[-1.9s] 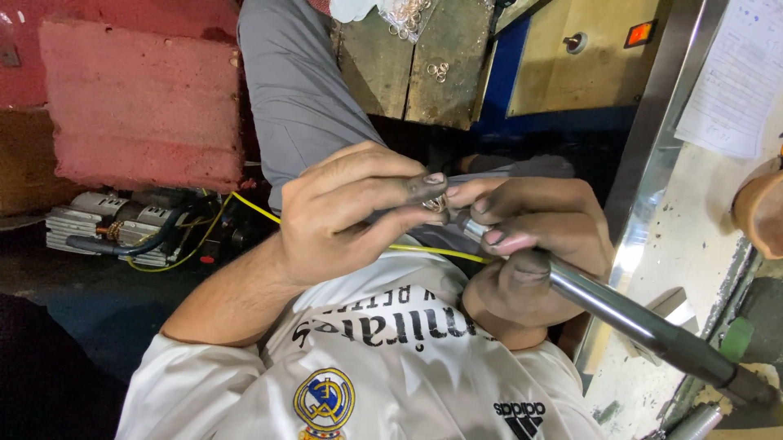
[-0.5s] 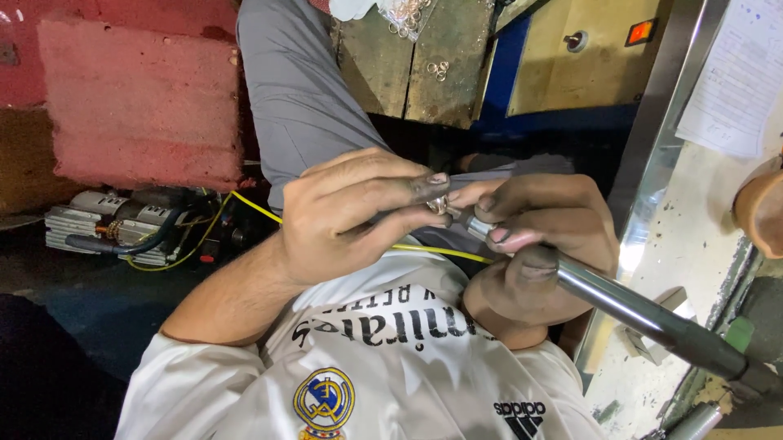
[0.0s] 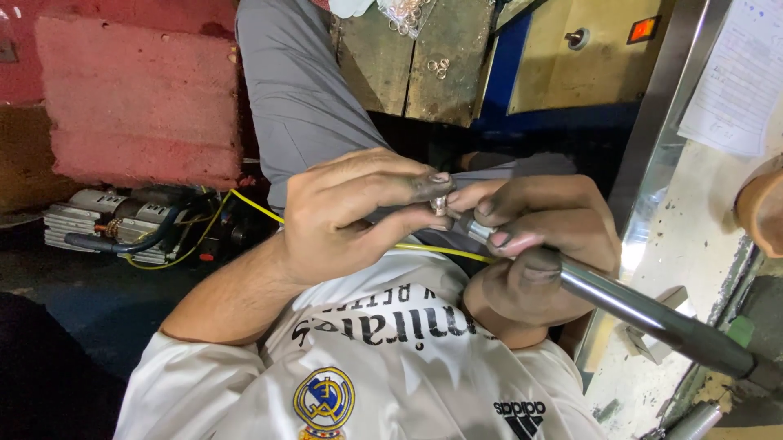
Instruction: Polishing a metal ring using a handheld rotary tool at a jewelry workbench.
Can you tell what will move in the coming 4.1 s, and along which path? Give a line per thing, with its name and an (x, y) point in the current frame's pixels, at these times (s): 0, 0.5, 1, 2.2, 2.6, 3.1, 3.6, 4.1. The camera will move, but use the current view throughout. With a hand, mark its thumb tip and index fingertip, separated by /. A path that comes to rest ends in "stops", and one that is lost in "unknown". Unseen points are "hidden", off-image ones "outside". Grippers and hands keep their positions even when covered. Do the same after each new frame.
right hand: (510, 242)/(509, 236) (548, 258)/(505, 242) (477, 259)/(507, 243) (521, 257)/(501, 245) (516, 249)/(503, 244) (528, 270)/(501, 241) (534, 270)/(496, 236) (503, 263)/(498, 239)

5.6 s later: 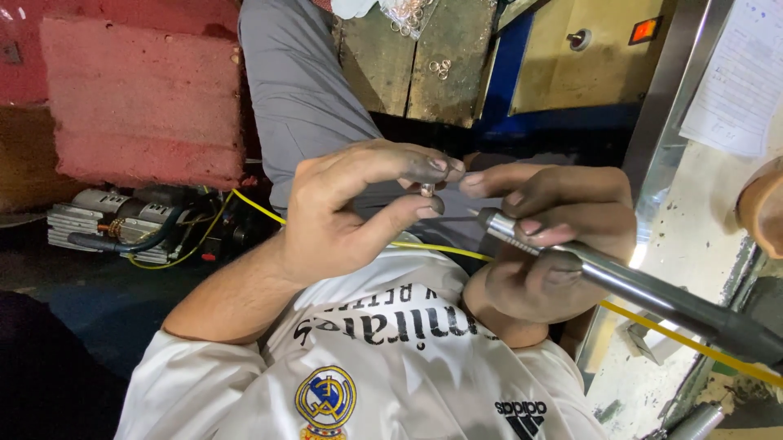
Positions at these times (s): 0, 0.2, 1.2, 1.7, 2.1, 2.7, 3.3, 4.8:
gray handheld rotary tool with yellow hose: (631, 286) (628, 291) (618, 298) (612, 294) (609, 297) (611, 300) (603, 302) (606, 304)
left hand: (443, 204)/(436, 174) (439, 208)/(434, 178) (444, 212)/(448, 186) (443, 212)/(437, 183) (444, 222)/(430, 188) (444, 221)/(429, 198) (439, 217)/(425, 196) (435, 218)/(420, 194)
right hand: (562, 261)/(542, 218) (548, 262)/(525, 228) (501, 245)/(518, 233) (507, 256)/(509, 230) (474, 257)/(513, 235) (479, 248)/(524, 251) (491, 268)/(504, 238) (522, 268)/(504, 232)

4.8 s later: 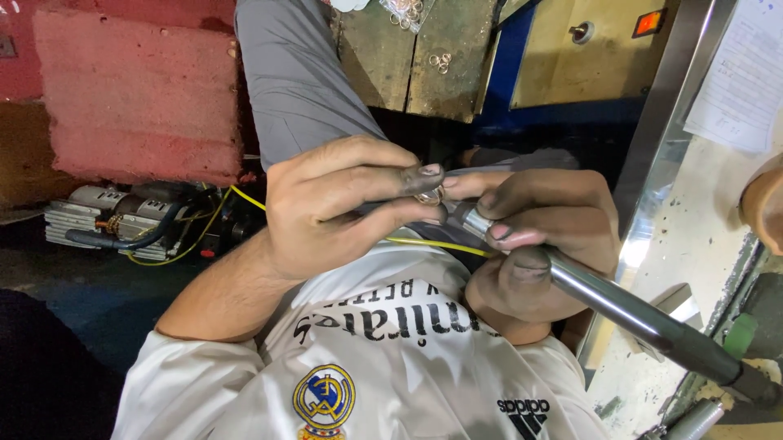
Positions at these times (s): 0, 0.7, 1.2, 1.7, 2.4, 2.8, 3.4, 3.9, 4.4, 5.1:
right hand: (525, 266)/(506, 229) (524, 265)/(498, 229) (521, 262)/(494, 229) (524, 265)/(498, 231) (526, 268)/(496, 233) (531, 249)/(500, 234) (524, 263)/(501, 234) (533, 264)/(500, 242) (534, 265)/(503, 233) (517, 269)/(501, 236)

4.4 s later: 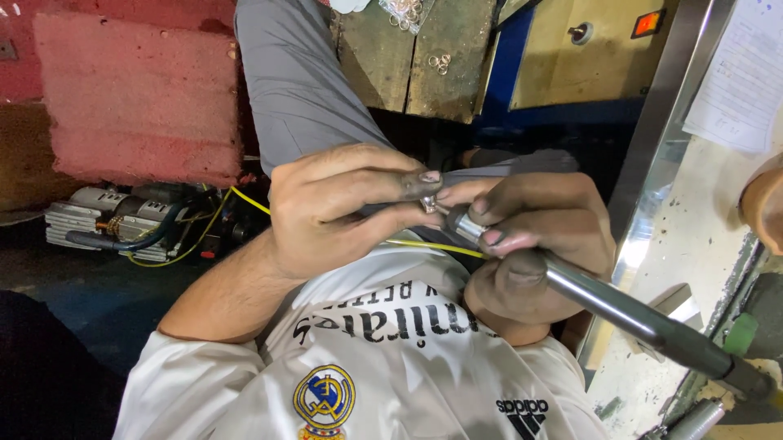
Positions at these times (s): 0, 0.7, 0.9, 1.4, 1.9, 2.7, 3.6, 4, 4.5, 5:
left hand: (436, 217)/(422, 195) (431, 215)/(422, 199) (433, 218)/(421, 198) (436, 223)/(421, 195) (436, 226)/(409, 194) (435, 225)/(413, 193) (440, 227)/(420, 192) (440, 229)/(421, 191) (440, 233)/(420, 194) (439, 227)/(416, 194)
right hand: (531, 265)/(501, 233) (514, 270)/(499, 237) (519, 276)/(491, 245) (535, 267)/(500, 242) (517, 271)/(495, 239) (517, 271)/(493, 236) (528, 265)/(498, 233) (539, 264)/(496, 239) (530, 265)/(498, 243) (520, 270)/(490, 236)

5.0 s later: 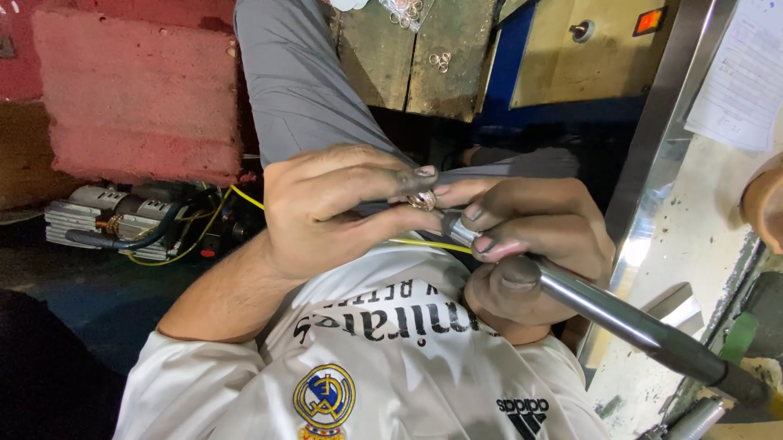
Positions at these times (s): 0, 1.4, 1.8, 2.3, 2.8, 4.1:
gray handheld rotary tool with yellow hose: (598, 309) (620, 292) (616, 301) (616, 309) (614, 309) (612, 301)
left hand: (439, 227)/(416, 194) (438, 214)/(425, 177) (445, 224)/(429, 190) (439, 221)/(426, 196) (437, 220)/(425, 200) (435, 217)/(419, 193)
right hand: (520, 270)/(490, 236) (515, 270)/(509, 222) (546, 268)/(519, 233) (512, 264)/(509, 238) (530, 269)/(506, 232) (491, 249)/(501, 234)

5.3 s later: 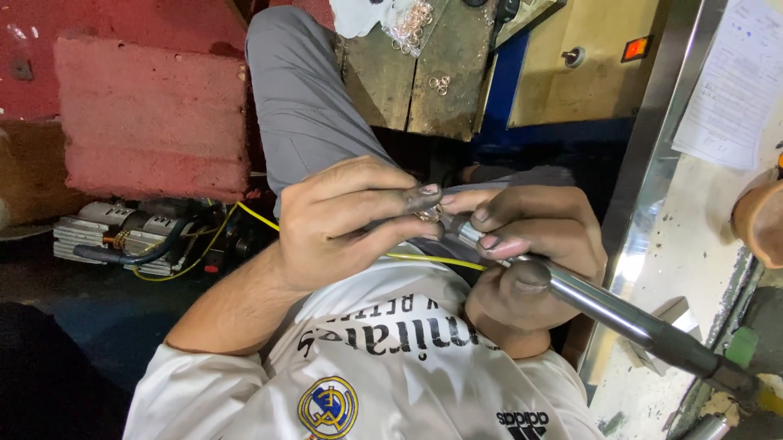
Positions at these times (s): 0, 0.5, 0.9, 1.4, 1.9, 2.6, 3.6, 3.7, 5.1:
right hand: (524, 267)/(495, 243) (533, 261)/(496, 246) (541, 270)/(491, 252) (533, 272)/(494, 248) (512, 269)/(493, 246) (527, 273)/(488, 252) (544, 274)/(491, 240) (526, 278)/(484, 244) (525, 282)/(489, 248)

